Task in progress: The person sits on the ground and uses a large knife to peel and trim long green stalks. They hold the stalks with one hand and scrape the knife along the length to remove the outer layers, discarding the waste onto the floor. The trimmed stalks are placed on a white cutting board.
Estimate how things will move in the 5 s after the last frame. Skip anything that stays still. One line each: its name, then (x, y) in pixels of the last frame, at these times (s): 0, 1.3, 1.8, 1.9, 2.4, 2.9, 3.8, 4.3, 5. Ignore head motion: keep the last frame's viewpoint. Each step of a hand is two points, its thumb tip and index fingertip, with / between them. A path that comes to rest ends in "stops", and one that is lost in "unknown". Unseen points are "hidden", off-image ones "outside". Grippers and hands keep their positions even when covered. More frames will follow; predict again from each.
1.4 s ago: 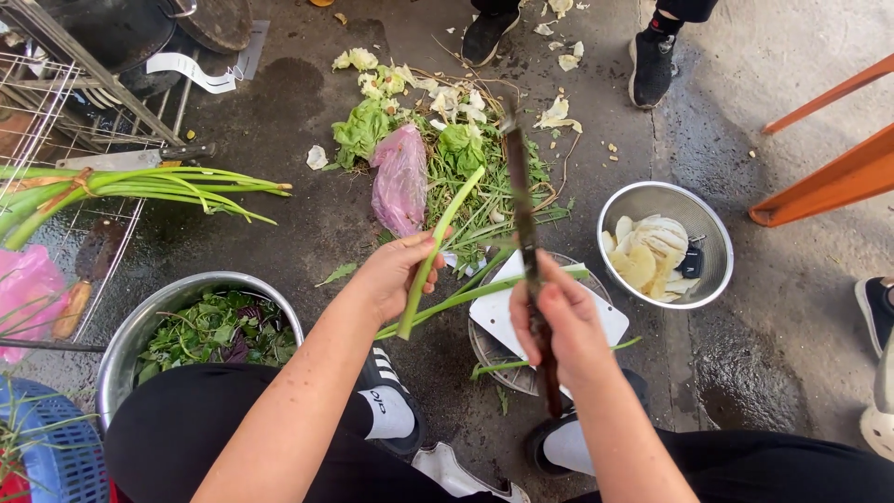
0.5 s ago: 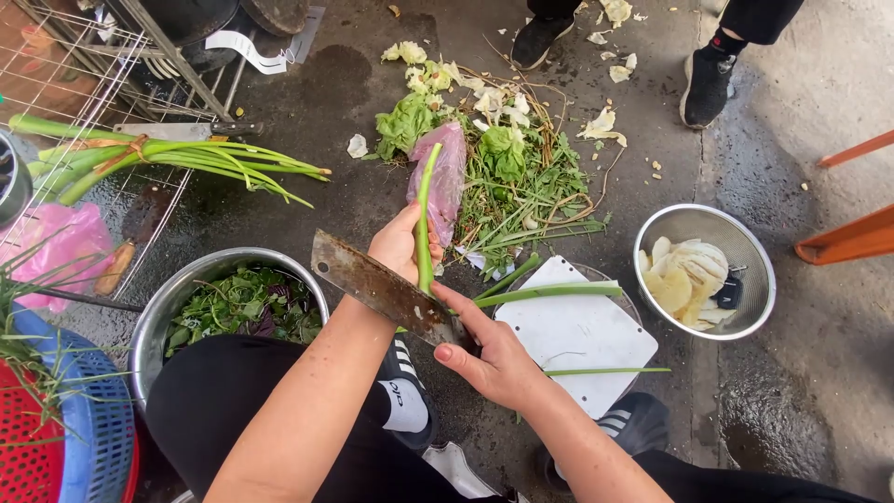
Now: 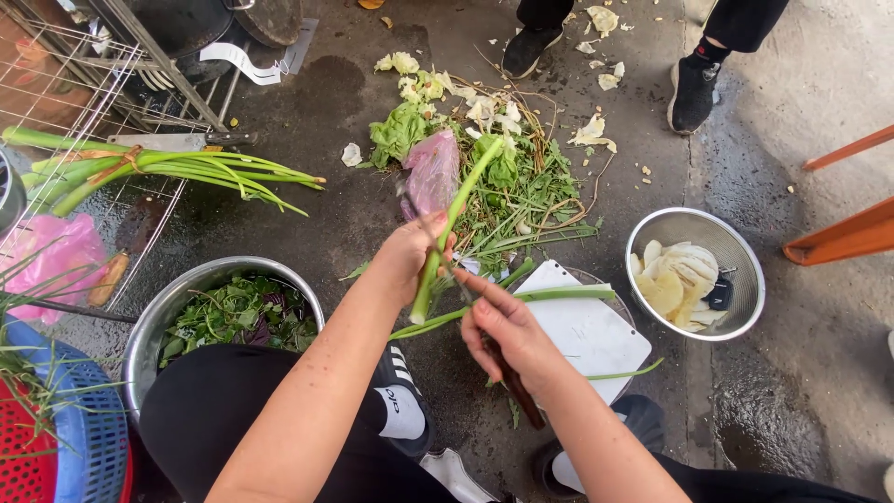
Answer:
large dark knife: (472, 310) (383, 304) (481, 285) (500, 229) (617, 119) (586, 128) (513, 223) (487, 252) (512, 245)
short green stalk: (447, 231) (396, 233) (417, 223) (416, 224) (416, 233) (408, 223) (437, 218) (451, 231) (419, 217)
left hand: (444, 216)/(452, 214) (399, 199)/(418, 210) (428, 203)/(442, 212) (425, 205)/(436, 213) (425, 230)/(433, 229) (418, 236)/(415, 226) (434, 235)/(436, 223) (453, 232)/(458, 216) (438, 223)/(423, 226)
right hand: (477, 301)/(454, 272) (428, 330)/(418, 278) (482, 266)/(457, 231) (521, 240)/(498, 200) (643, 159)/(595, 105) (630, 113)/(569, 180) (535, 200)/(508, 260) (508, 230)/(485, 285) (528, 219)/(486, 230)

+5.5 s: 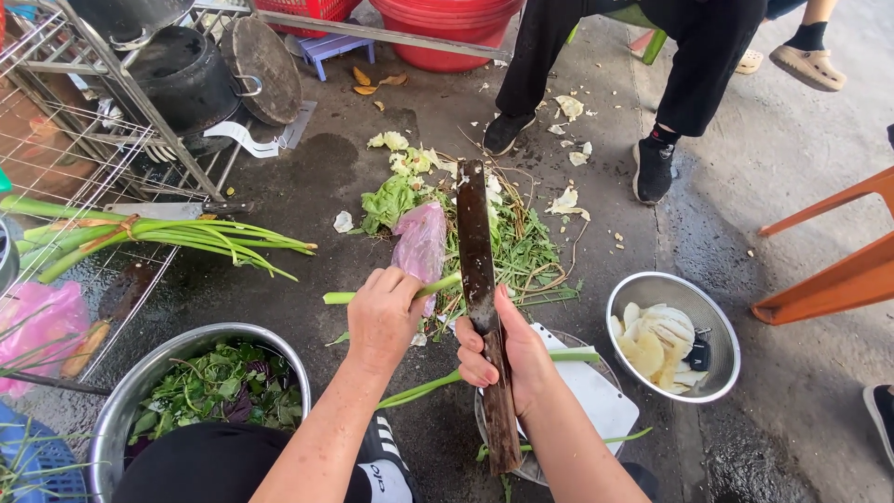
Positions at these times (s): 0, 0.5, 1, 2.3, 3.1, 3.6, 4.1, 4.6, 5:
large dark knife: (482, 305) (477, 317) (620, 311) (547, 287) (447, 354) (449, 358) (453, 321) (450, 318) (470, 287)
short green stalk: (395, 293) (412, 285) (480, 353) (551, 394) stops
thin green stalk: (603, 442) (603, 442) (603, 442) (451, 261) (348, 255) (375, 268) (407, 266) (405, 262) (430, 264)
left hand: (422, 287)/(413, 299) (425, 289)/(416, 298) (439, 333)/(434, 342) (415, 255)/(411, 283) (363, 242)/(367, 248) (380, 246)/(383, 260) (417, 263)/(417, 265) (414, 260)/(417, 264) (429, 281)/(441, 281)
right hand: (501, 284)/(479, 346) (495, 287)/(461, 326) (647, 285)/(618, 342) (557, 271)/(542, 322) (433, 340)/(427, 285) (440, 345)/(420, 301) (464, 322)/(439, 292) (468, 320)/(438, 297) (484, 292)/(460, 270)

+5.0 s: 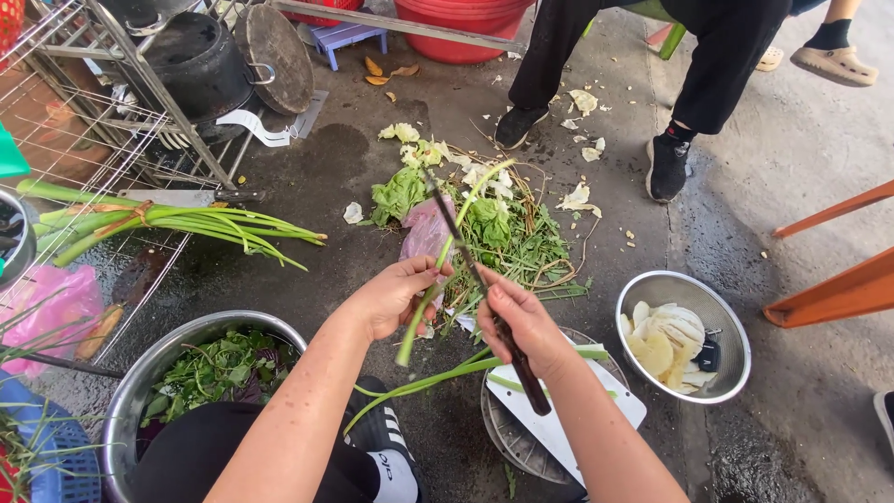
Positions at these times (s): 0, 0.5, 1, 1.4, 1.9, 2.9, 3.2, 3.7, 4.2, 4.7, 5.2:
large dark knife: (479, 282) (629, 201) (582, 251) (483, 227) (523, 231) (475, 267) (470, 267) (538, 253) (503, 253) (450, 268) (440, 294)
thin green stalk: (441, 258) (397, 254) (398, 246) (415, 273) (447, 286) (447, 309) (440, 297) (222, 202) (264, 214) (328, 228) (325, 229)
left hand: (438, 275)/(450, 275) (380, 265)/(387, 268) (384, 260)/(381, 256) (396, 284)/(401, 278) (439, 295)/(448, 289) (444, 287)/(449, 274) (434, 267)/(438, 276) (152, 180)/(187, 190) (196, 180)/(228, 195) (339, 197)/(342, 205) (363, 221)/(370, 226)
right hand: (493, 288)/(470, 265) (661, 185)/(612, 220) (574, 230)/(590, 210) (490, 273)/(493, 218) (493, 254)/(504, 246) (448, 292)/(473, 248) (446, 295)/(471, 249) (519, 273)/(537, 234) (487, 245)/(499, 222) (416, 295)/(422, 252) (460, 309)/(421, 284)

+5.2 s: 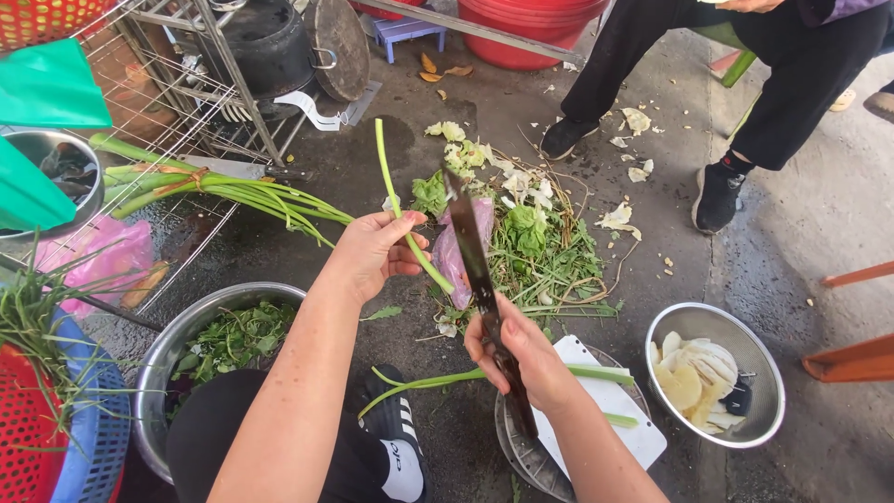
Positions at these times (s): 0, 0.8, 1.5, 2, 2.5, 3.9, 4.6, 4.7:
large dark knife: (485, 296) (469, 321) (646, 212) (575, 284) (430, 318) (590, 251) (799, 400) (805, 405)
thin green stalk: (400, 217) (453, 247) (441, 254) (418, 217) (428, 235) (462, 263) (598, 417) (605, 425)
left hand: (418, 214)/(422, 220) (461, 258)/(471, 263) (450, 273)/(444, 279) (429, 221)/(436, 219) (429, 224)/(435, 219) (463, 277)/(457, 262) (572, 418)/(574, 422) (575, 429)/(575, 430)
right hand: (505, 314)/(466, 284) (487, 337)/(453, 305) (621, 254)/(574, 244) (572, 250)/(560, 229) (457, 354)/(451, 288) (603, 252)/(584, 221) (826, 428)/(772, 383) (833, 429)/(776, 387)

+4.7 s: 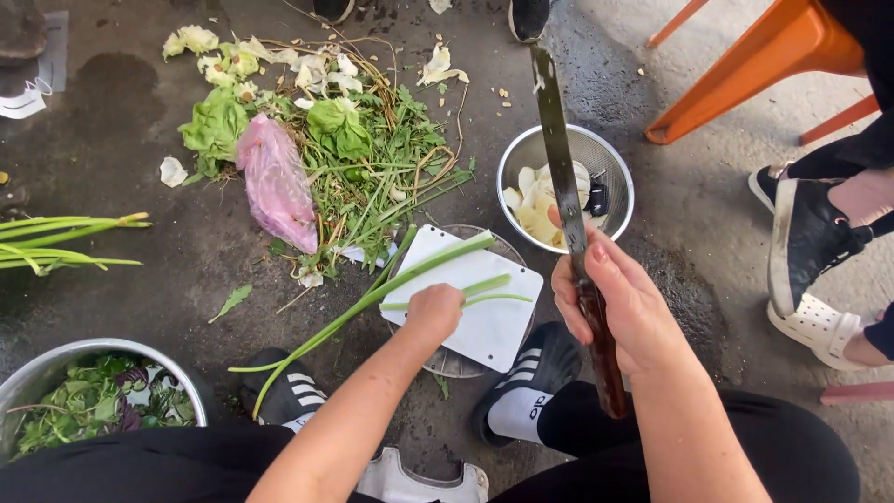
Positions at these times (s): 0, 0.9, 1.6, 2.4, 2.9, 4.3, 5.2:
large dark knife: (573, 224) (512, 236) (355, 323) (378, 326) (395, 316) (372, 334) (345, 278)
thin green stalk: (468, 300) (435, 331) stops
long green stalk: (363, 303) (317, 265) (340, 295) (357, 296) (339, 267) (159, 236) (207, 243)
thick green stalk piece: hidden hidden hidden hidden (422, 331) (396, 418) (396, 418)
left hand: (455, 310)/(458, 310) (349, 256)/(352, 241) (330, 311)/(333, 307) (349, 308)/(346, 315) (314, 287)/(327, 282) outside (112, 234)/(117, 236)
right hand: (595, 241)/(550, 215) (530, 243)/(492, 223) (355, 323)/(343, 317) (380, 301)/(376, 335) (403, 295)/(380, 307) (379, 301)/(335, 310) (367, 285)/(315, 293)

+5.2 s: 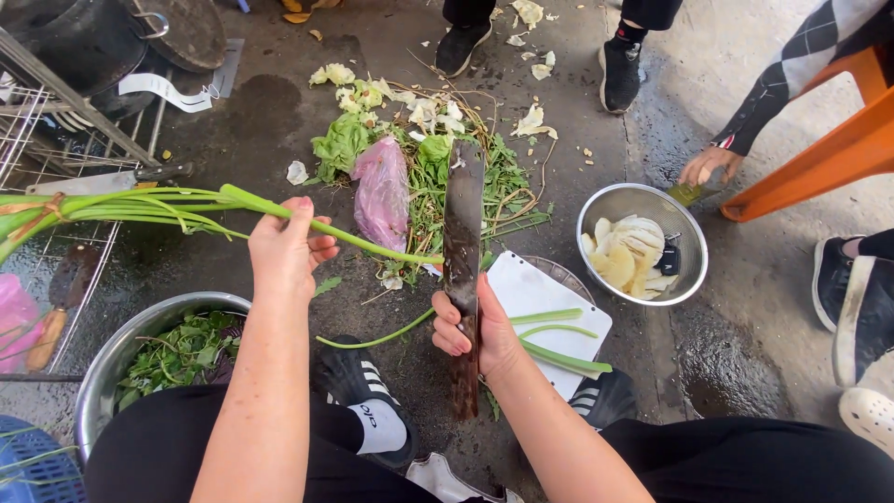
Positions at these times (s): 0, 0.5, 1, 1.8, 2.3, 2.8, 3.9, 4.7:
large dark knife: (462, 272) (429, 312) (443, 282) (546, 172) (519, 217) (470, 247) (398, 297) (607, 95)
long green stalk: (332, 231) (373, 269) (383, 296) (334, 259) (314, 259) (374, 269) (393, 228) (352, 203)
left hand: (306, 199)/(302, 203) (370, 221)/(372, 219) (398, 250)/(410, 242) (359, 240)/(362, 239) (351, 243)/(349, 238) (392, 266)/(395, 273) (399, 220)/(412, 218) (330, 227)/(346, 229)
right hand: (480, 282)/(435, 280) (455, 315)/(408, 326) (467, 287)/(422, 276) (575, 172)/(513, 188) (536, 188)/(498, 202) (494, 237)/(435, 244) (411, 316)/(388, 280) (629, 126)/(595, 69)

